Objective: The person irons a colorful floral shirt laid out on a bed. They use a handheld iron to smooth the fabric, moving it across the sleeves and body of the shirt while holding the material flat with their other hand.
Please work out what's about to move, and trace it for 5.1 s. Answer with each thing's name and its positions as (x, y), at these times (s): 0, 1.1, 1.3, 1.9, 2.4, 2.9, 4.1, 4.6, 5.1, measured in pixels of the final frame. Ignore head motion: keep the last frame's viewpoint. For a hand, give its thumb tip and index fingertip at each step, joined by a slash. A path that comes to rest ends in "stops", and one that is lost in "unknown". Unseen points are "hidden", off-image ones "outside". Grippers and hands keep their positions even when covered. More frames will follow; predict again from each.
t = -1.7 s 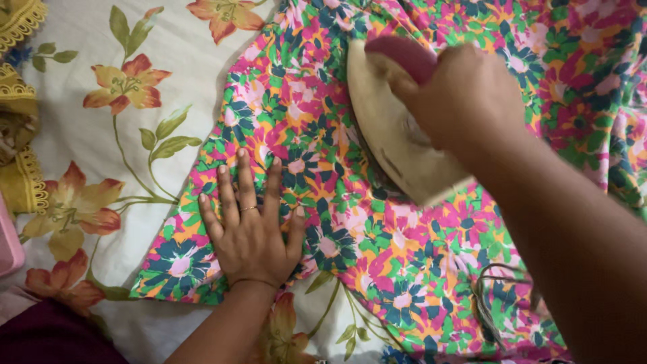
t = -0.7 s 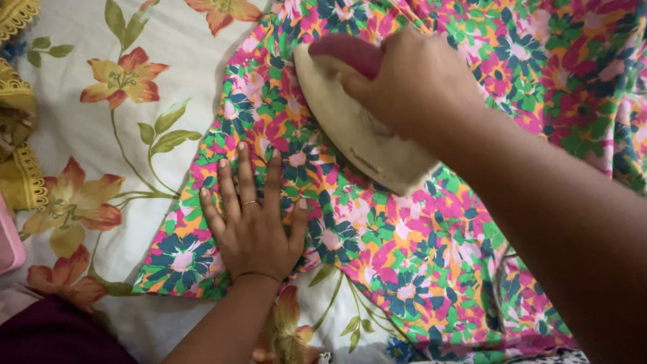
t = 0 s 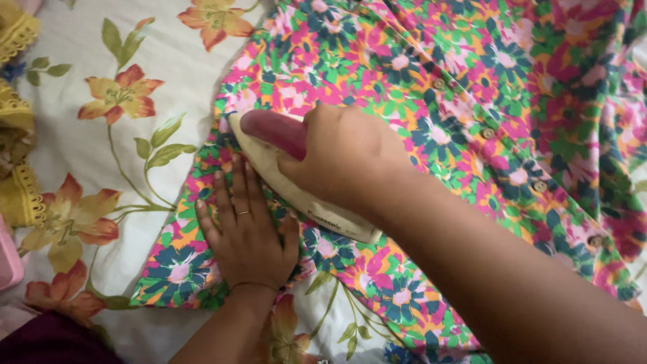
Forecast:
cream iron with maroon handle: (303, 170) (417, 283) (403, 294) (537, 269) (420, 316) (498, 261) (433, 305) (628, 187) outside
colorful floral button-up shirt: (425, 152) (415, 158) (416, 161) (409, 164) (412, 165) (408, 158) (407, 162) (412, 169) (414, 173)
left hand: (291, 211)/(244, 165) (288, 212)/(268, 166) stops
right hand: (285, 158)/(320, 141) (401, 283)/(428, 274) (387, 296)/(415, 288) (514, 254)/(538, 262) (405, 326)/(426, 303) (475, 242)/(504, 240) (424, 304)/(446, 291) (584, 206)/(587, 207) (570, 185)/(582, 192)

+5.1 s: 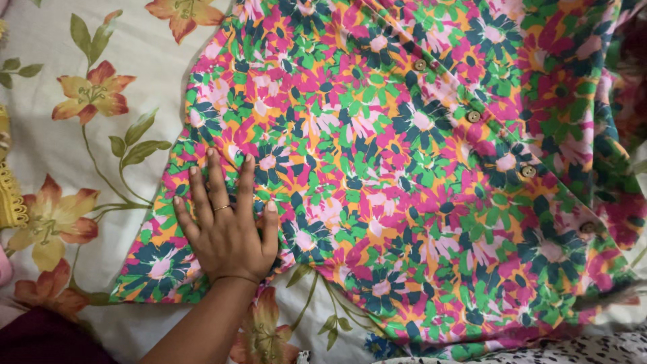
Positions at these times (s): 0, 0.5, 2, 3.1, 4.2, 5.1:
colorful floral button-up shirt: (399, 152) (395, 143) (361, 117) (376, 101) (366, 96) (381, 104)
left hand: (271, 202)/(246, 157) (268, 199)/(243, 155) (117, 48)/(88, 9) (322, 301)/(301, 228) (375, 248)/(356, 212) (386, 256)/(365, 217)
right hand: (572, 155)/(587, 162) (558, 177)/(573, 189) (567, 108)/(575, 110) (513, 172)/(498, 164) (498, 193)/(494, 177) (530, 188)/(511, 177)

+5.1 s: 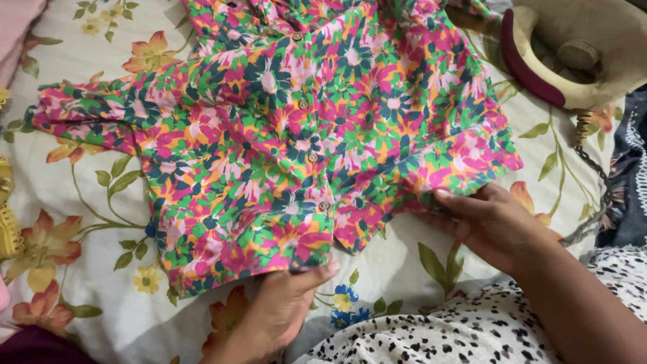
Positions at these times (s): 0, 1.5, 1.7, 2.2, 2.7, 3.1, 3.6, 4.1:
colorful floral button-up shirt: (313, 131) (327, 162) (326, 179) (330, 168) (283, 104) (276, 101) (280, 116) (283, 121)
left hand: (324, 258)/(310, 228) (198, 291)/(200, 286) (170, 280)/(178, 282) (189, 102)/(211, 106) (121, 84)/(121, 93) (126, 148)/(127, 150) (130, 210)/(135, 214) (156, 186)/(112, 161)
right hand: (447, 193)/(435, 185) (536, 164)/(546, 165) (515, 151)/(537, 142) (453, 109)/(461, 53) (430, 53)/(443, 39) (440, 113)/(455, 123) (469, 156)/(474, 160) (467, 154)/(499, 143)

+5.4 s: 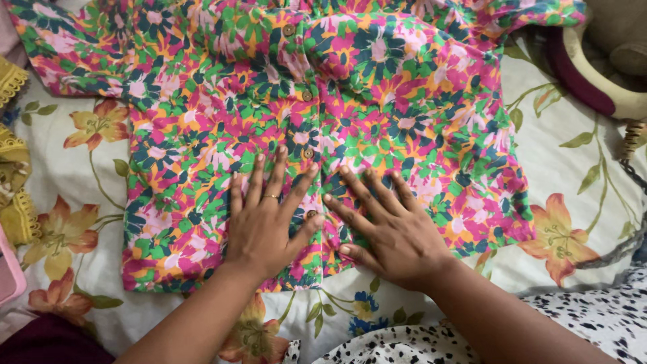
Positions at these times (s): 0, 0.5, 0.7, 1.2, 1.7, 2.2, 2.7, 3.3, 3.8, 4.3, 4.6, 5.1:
cream iron with maroon handle: (605, 59) (605, 59) (605, 59) (605, 59) (605, 59) (605, 59) (605, 59) (589, 66) (600, 156) (412, 230) (387, 167) (367, 201)
left hand: (322, 219)/(315, 167) (299, 285)/(307, 232) (280, 258)/(293, 228) (298, 269)/(306, 237) (302, 282)/(310, 245) (305, 266)/(313, 229) (328, 235)/(337, 193) (326, 233)/(337, 190) (316, 237)/(326, 195) (299, 235)/(298, 193) stops
right hand: (338, 248)/(329, 194) (340, 273)/(330, 204) (347, 269)/(330, 213) (346, 283)/(335, 264) (344, 296)/(338, 281) (369, 221)/(366, 214) (545, 100)/(582, 68) (538, 103)/(570, 88) (535, 160)/(549, 174) (387, 204)/(429, 224) (373, 129)/(422, 140) (354, 162)/(401, 177)

